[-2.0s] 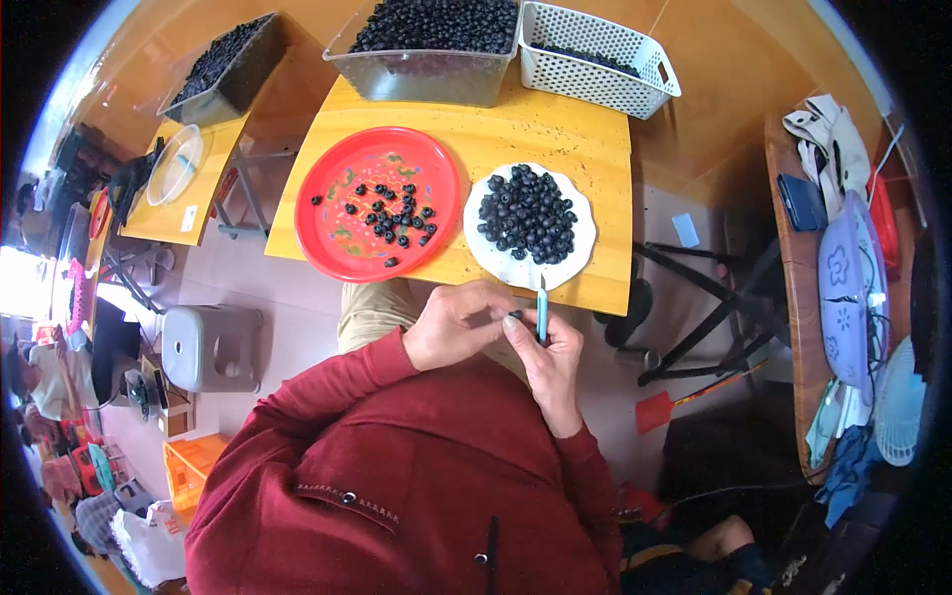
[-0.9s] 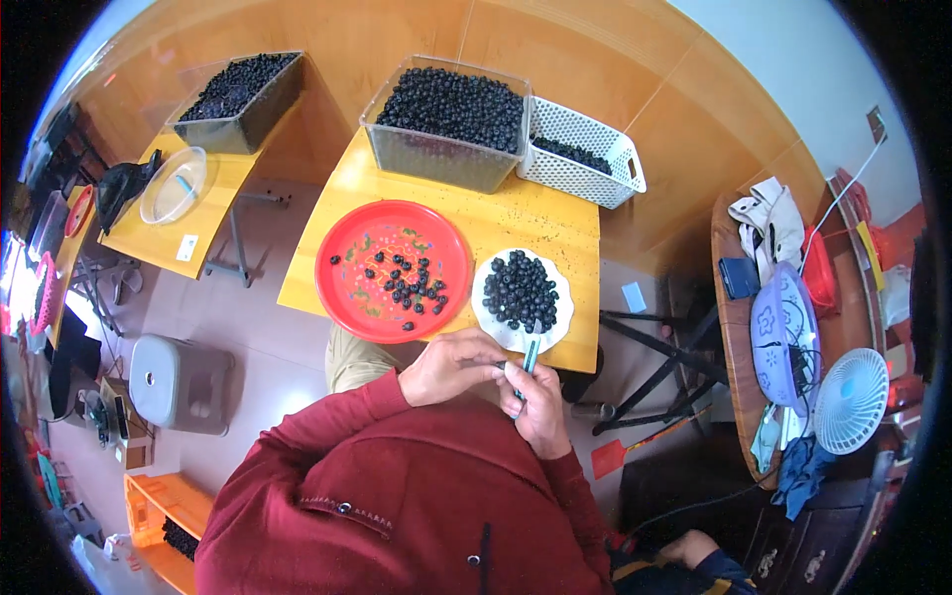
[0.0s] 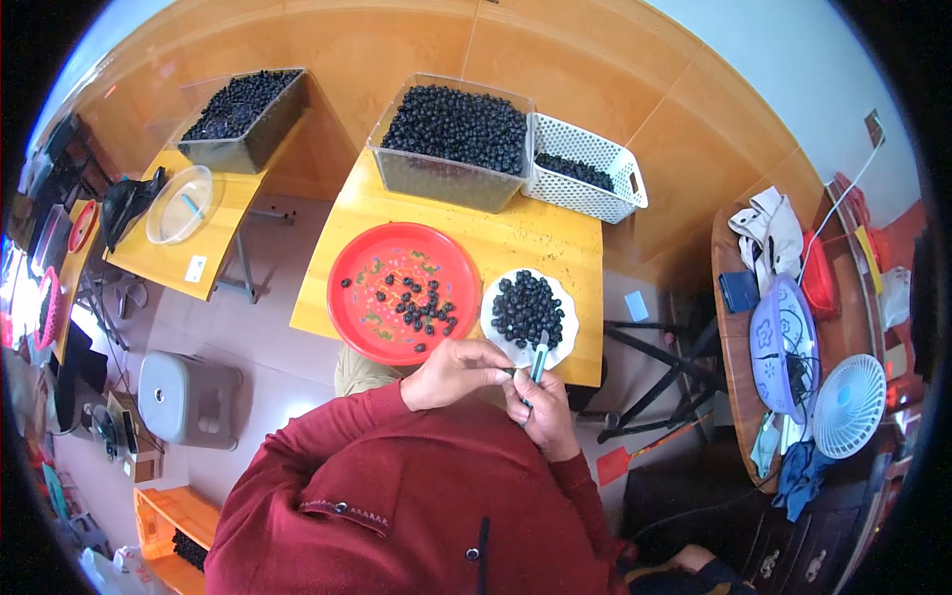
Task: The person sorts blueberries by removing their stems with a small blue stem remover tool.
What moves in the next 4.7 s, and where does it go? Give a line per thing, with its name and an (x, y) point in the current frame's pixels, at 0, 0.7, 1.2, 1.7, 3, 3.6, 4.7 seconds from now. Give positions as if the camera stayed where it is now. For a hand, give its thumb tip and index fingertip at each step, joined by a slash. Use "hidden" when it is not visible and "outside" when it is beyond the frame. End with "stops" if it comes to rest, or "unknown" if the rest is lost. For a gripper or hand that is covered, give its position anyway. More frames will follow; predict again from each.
small blue stem remover tool: (538, 361) (543, 358) (539, 366) (531, 372) (565, 377) (579, 396) (561, 377)
blueberry: (509, 372) (514, 365) (510, 337) (511, 347) (442, 308) hidden hidden
blueberry: hidden hidden hidden hidden hidden (499, 321) (519, 330)
left hand: (502, 376)/(508, 368) (505, 366)/(512, 362) (497, 336)/(505, 328) (500, 343)/(505, 337) (436, 314)/(435, 303) (489, 330)/(494, 318) (510, 325)/(516, 318)
right hand: (522, 371)/(509, 382) (524, 368)/(511, 376) (532, 371)/(534, 352) (526, 379)/(535, 358) (564, 385)/(565, 374) (579, 402)/(574, 396) (553, 382)/(552, 372)

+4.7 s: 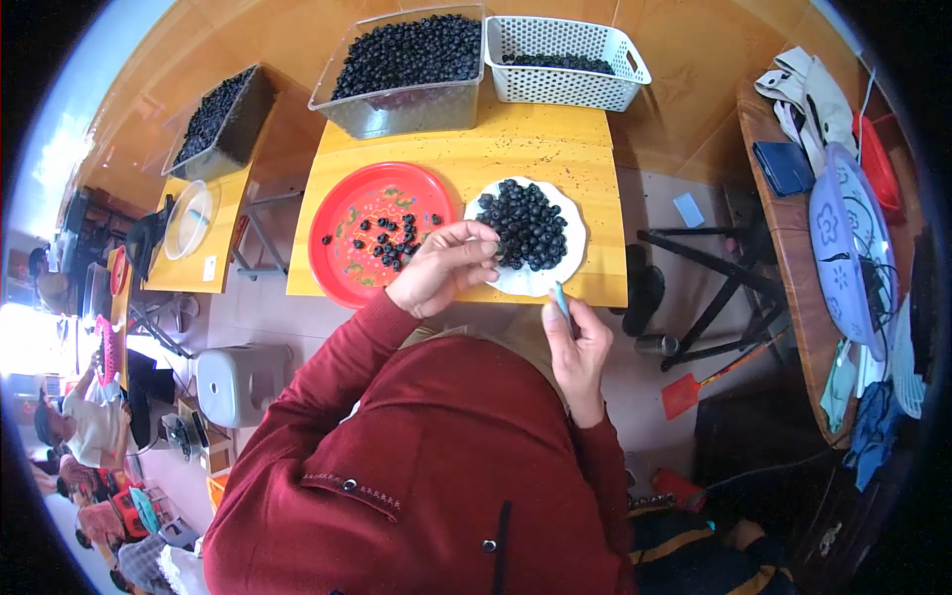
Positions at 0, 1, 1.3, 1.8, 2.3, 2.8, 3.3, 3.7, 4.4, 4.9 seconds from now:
small blue stem remover tool: (561, 300) (523, 289) (520, 290) (524, 288) (572, 276) (580, 296) (595, 318) (602, 328) stops
blueberry: (498, 250) (501, 261) (497, 260) (502, 267) (497, 275) (436, 240) hidden hidden hidden hidden
left hand: (484, 245)/(492, 237) (480, 258)/(496, 248) (475, 256)/(491, 248) (479, 259)/(495, 253) (480, 270)/(492, 266) (426, 247)/(430, 240) (486, 276)/(492, 261) (498, 274)/(509, 258) (512, 278)/(517, 267) (512, 295)/(513, 282)
right hand: (550, 307)/(552, 295) (522, 295)/(531, 271) (519, 299)/(529, 272) (525, 298)/(534, 274) (574, 284)/(574, 271) (579, 306)/(579, 294) (596, 327)/(594, 320) (603, 338)/(598, 331) (604, 341)/(597, 336) (606, 344)/(597, 339)

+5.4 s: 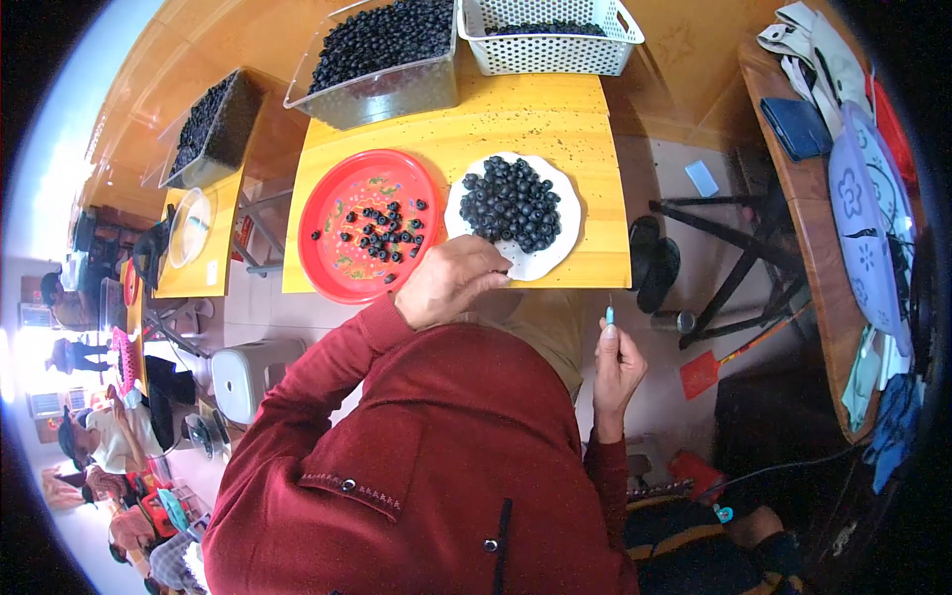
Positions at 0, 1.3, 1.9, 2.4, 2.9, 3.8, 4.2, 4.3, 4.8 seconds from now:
small blue stem remover tool: (610, 317) (527, 283) (518, 280) (492, 296) (547, 278) (562, 304) (569, 313) stops
blueberry: (507, 274) (494, 279) (475, 279) (471, 280) (458, 297) hidden hidden hidden hidden
left hand: (498, 284)/(506, 271) (474, 273)/(492, 266) (457, 276)/(471, 268) (450, 276)/(463, 269) (442, 296)/(454, 293) (469, 261)/(469, 246) (482, 263)/(495, 248) (485, 264)/(496, 251) (498, 285)/(505, 267)
right hand: (607, 329)/(600, 323) (492, 288)/(497, 272) (504, 290)/(509, 270) (495, 304)/(502, 282) (550, 289)/(549, 273) (567, 316)/(565, 308) (573, 326)/(571, 317) stops

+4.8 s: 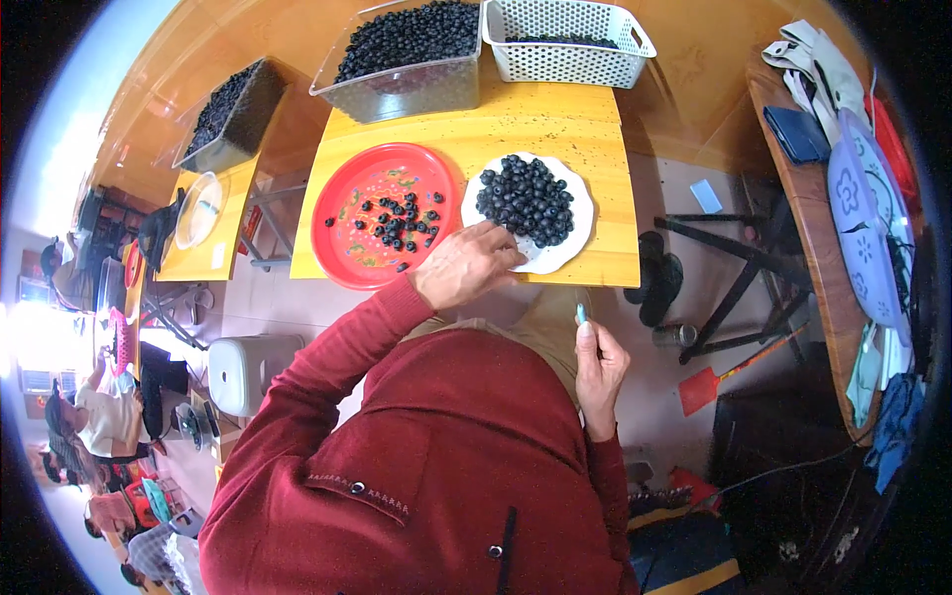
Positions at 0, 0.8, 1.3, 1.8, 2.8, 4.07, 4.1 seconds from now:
small blue stem remover tool: (580, 314) (560, 295) (528, 297) (523, 302) (516, 300) (561, 307) (562, 307)
blueberry: hidden (510, 268) (500, 273) (495, 283) (496, 299) hidden hidden
left hand: (510, 278)/(517, 262) (503, 276)/(513, 257) (493, 278)/(492, 258) (490, 288)/(485, 265) (488, 308)/(473, 287) (459, 241)/(464, 226) (469, 244)/(476, 228)
right hand: (585, 325)/(577, 319) (566, 305)/(557, 304) (535, 307)/(536, 294) (525, 309)/(533, 295) (508, 310)/(515, 300) (546, 315)/(544, 323) (548, 316)/(545, 325)

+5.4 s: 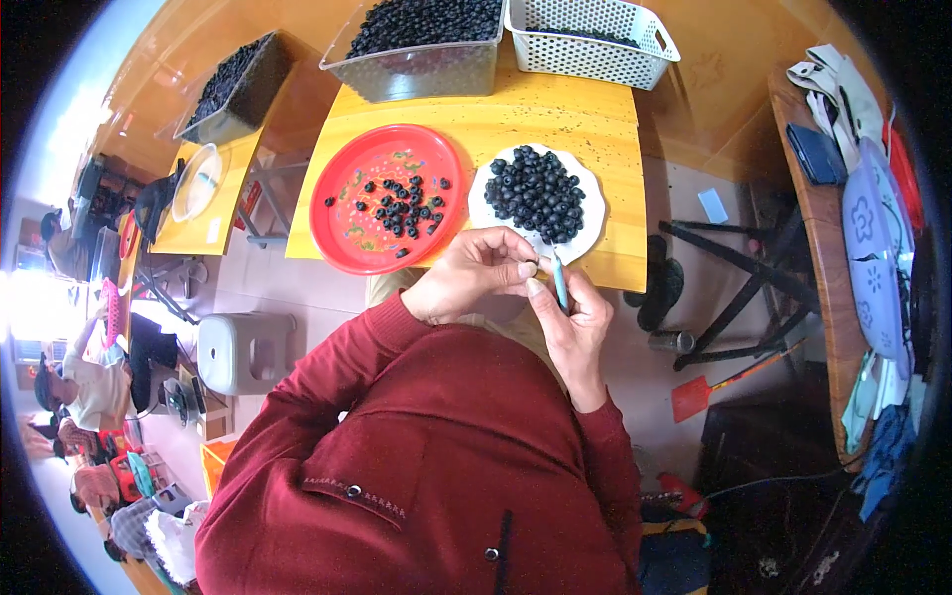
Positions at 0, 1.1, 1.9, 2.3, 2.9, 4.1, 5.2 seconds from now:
small blue stem remover tool: (559, 278) (559, 276) (525, 279) (521, 281) (562, 275) (575, 297) (588, 311)
blueberry: (534, 266) (529, 277) (509, 260) (505, 262) (499, 275) hidden hidden
left hand: (527, 267)/(535, 259) (513, 275)/(526, 271) (489, 255)/(502, 251) (485, 255)/(500, 249) (484, 264)/(494, 270) (506, 239)/(511, 225) (528, 245)/(533, 237)
right hand: (536, 284)/(542, 263) (535, 280)/(530, 276) (525, 288)/(530, 269) (519, 290)/(527, 268) (565, 285)/(566, 272) (575, 310)/(575, 302) (587, 325)/(578, 322)

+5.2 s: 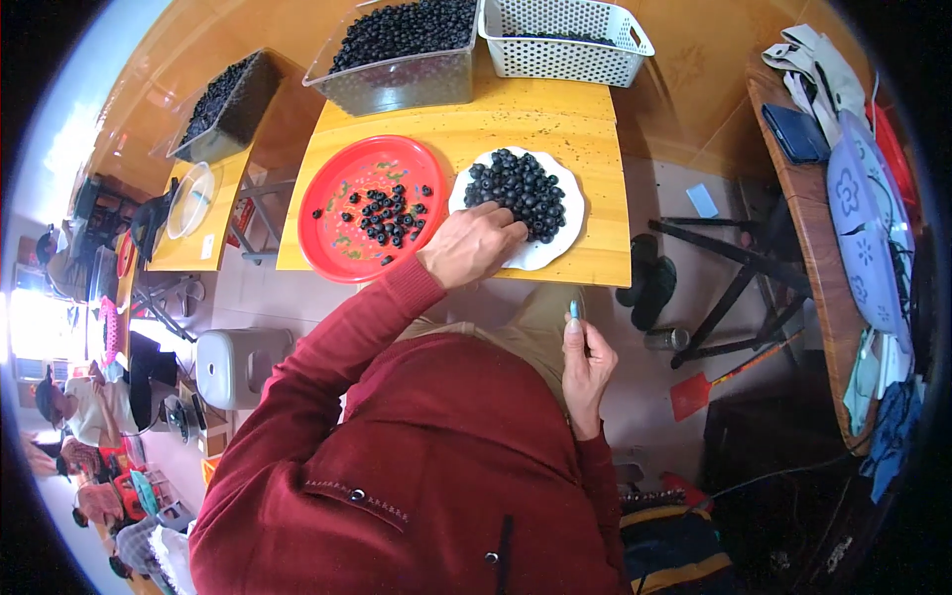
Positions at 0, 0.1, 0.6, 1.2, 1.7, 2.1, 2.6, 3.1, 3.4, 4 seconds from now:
small blue stem remover tool: (574, 309) (575, 310) (572, 298) (544, 270) (533, 271) (537, 272) (531, 279) (502, 285) (504, 286) (538, 274)
blueberry: hidden hidden (510, 242) (513, 264) (508, 274) (502, 277) (489, 269) stops
left hand: (511, 247)/(516, 238) (513, 247)/(513, 240) (504, 243)/(504, 240) (497, 252)/(502, 255) (490, 266)/(497, 263) (482, 272)/(493, 270) (475, 267)/(484, 262) stops
right hand: (573, 323)/(565, 321) (573, 322)/(565, 321) (559, 302)/(557, 295) (510, 267)/(515, 255) (499, 278)/(507, 262) (494, 283)/(501, 269) (510, 285)/(516, 273) (503, 294)/(507, 272) (506, 295)/(511, 275) (541, 285)/(543, 272)

